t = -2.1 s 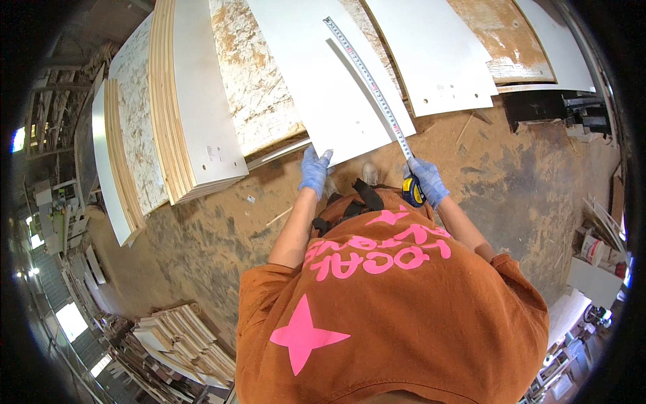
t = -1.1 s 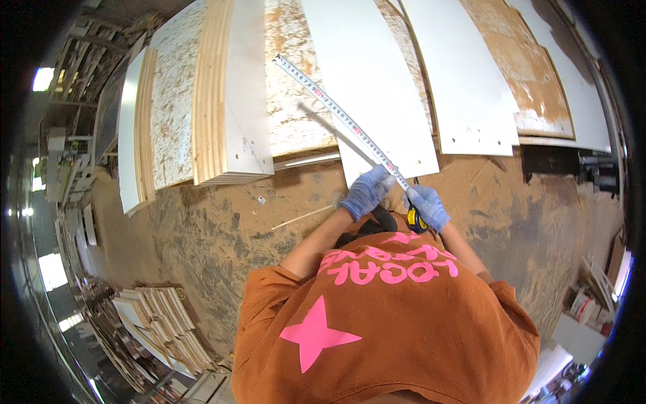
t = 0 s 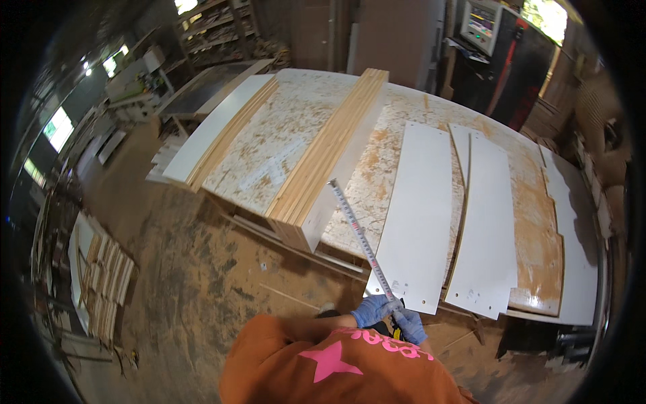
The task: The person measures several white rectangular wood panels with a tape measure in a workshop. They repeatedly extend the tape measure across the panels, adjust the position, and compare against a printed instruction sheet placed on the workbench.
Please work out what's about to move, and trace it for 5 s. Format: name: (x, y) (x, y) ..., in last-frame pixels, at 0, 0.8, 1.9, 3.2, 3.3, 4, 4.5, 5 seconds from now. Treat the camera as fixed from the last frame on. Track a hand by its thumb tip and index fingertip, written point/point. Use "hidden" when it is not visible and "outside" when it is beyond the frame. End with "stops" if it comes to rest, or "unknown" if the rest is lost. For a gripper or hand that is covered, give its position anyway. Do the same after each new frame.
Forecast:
yellow and black tape measure: (397, 325) (366, 313) (324, 307) (184, 290) (181, 285) (156, 242) (137, 231) (127, 198)
left hand: (396, 304)/(397, 305) (363, 281)/(366, 286) (280, 285)/(289, 285) (158, 318)/(159, 318) (157, 314)/(159, 315) (157, 291)/(162, 295) (125, 268)/(128, 270) (105, 237)/(100, 242)
right hand: (395, 313)/(390, 318) (365, 298)/(363, 303) (336, 309)/(347, 311) (175, 289)/(182, 293) (171, 282)/(178, 287) (152, 240)/(154, 243) (134, 230)/(135, 233) (123, 198)/(125, 200)

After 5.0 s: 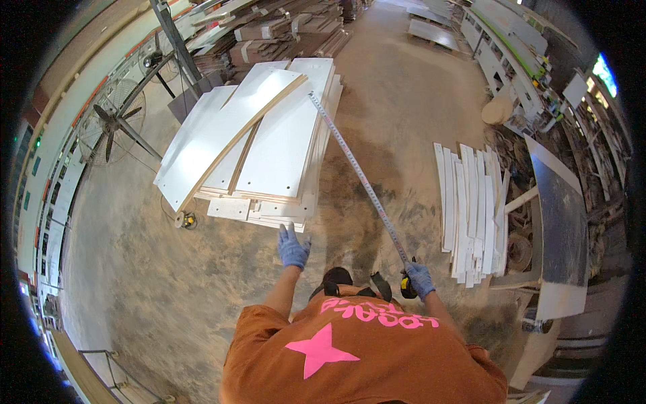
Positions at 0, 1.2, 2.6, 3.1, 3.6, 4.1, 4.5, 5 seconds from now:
yellow and black tape measure: (408, 285) (428, 143) (333, 56) (326, 54) (326, 55) (326, 58) (327, 62) (329, 63)
left hand: (309, 239)/(291, 225) (323, 119)/(306, 109) (329, 93)/(310, 95) (330, 79)/(316, 79) stops
right hand: (407, 267)/(403, 273) (421, 135)/(422, 142) (321, 56)/(326, 59) (315, 55)/(320, 58) (316, 58)/(320, 60) (318, 62)/(322, 63) (321, 66)/(325, 66) (322, 67)/(326, 68)

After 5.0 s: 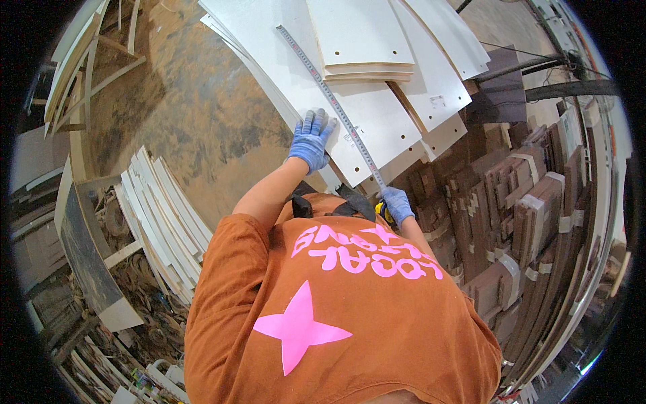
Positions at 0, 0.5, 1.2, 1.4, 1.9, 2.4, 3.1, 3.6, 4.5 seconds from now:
yellow and black tape measure: (383, 210) (381, 212) (379, 210) (377, 208) (370, 202) (366, 201) (387, 222) (418, 251) (400, 232)
left hand: (326, 154)/(334, 119) (328, 158)/(333, 119) (342, 148)/(331, 110) (343, 147)/(324, 106) (340, 133)/(314, 97) (331, 122)/(327, 118) (331, 122)/(327, 116) (321, 101)/(314, 102) (317, 96)/(317, 103)
right hand: (383, 190)/(379, 197) (382, 191)/(379, 199) (380, 189)/(376, 196) (377, 187)/(375, 196) (369, 178)/(366, 186) (362, 175)/(359, 186) (381, 201)/(380, 210) (413, 235)/(410, 240) (398, 214)/(394, 220)

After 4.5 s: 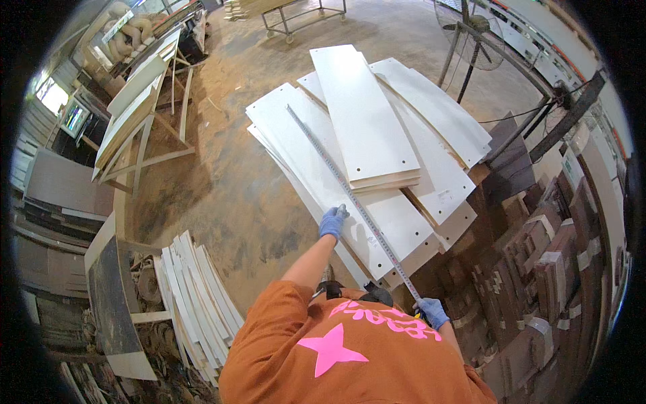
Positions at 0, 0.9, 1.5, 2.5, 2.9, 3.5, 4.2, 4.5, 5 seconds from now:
yellow and black tape measure: (421, 316) (412, 295) (347, 265) (308, 206) (301, 175) (266, 144) (254, 116) (256, 106) (257, 102)
left hand: (344, 206)/(345, 212) (342, 269)/(337, 260) (274, 281)/(278, 280) (260, 272)/(262, 273) (261, 232)/(263, 234) (212, 209)/(216, 211) (204, 177)/(206, 178) (210, 157)/(212, 158) (222, 129)/(223, 130)
right hand: (419, 301)/(416, 307) (410, 281)/(405, 288) (349, 242)/(342, 250) (313, 184)/(305, 193) (306, 156)/(298, 163) (273, 130)/(266, 134) (264, 106)/(258, 108) (268, 98)/(263, 99) (269, 96)/(264, 97)

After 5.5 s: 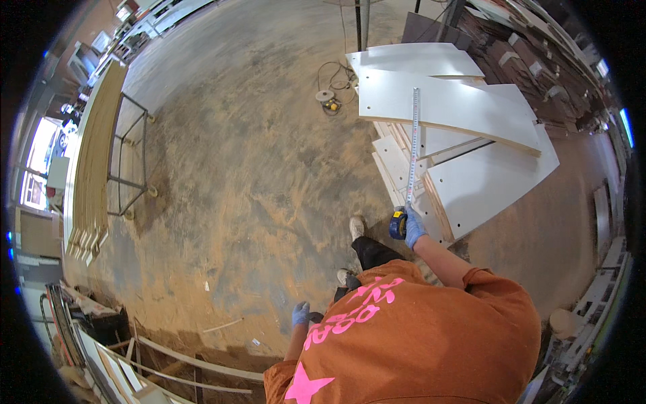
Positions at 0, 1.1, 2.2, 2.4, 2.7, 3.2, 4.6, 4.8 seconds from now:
yellow and black tape measure: (399, 224) (310, 160) (166, 195) (157, 222) (147, 257) (136, 284) (136, 337) (136, 337)
left hand: (308, 302)/(307, 301) (257, 210)/(258, 211) (212, 255)/(215, 258) (207, 272)/(213, 272) (196, 301)/(201, 303) (191, 306)/(196, 307) (181, 341)/(180, 341) (187, 339)/(186, 339)
right hand: (407, 203)/(397, 209) (308, 145)/(307, 154) (157, 196)/(161, 200) (149, 224)/(153, 226) (139, 259)/(143, 262) (130, 287)/(134, 290) (135, 343)/(137, 342) (136, 344)/(138, 342)

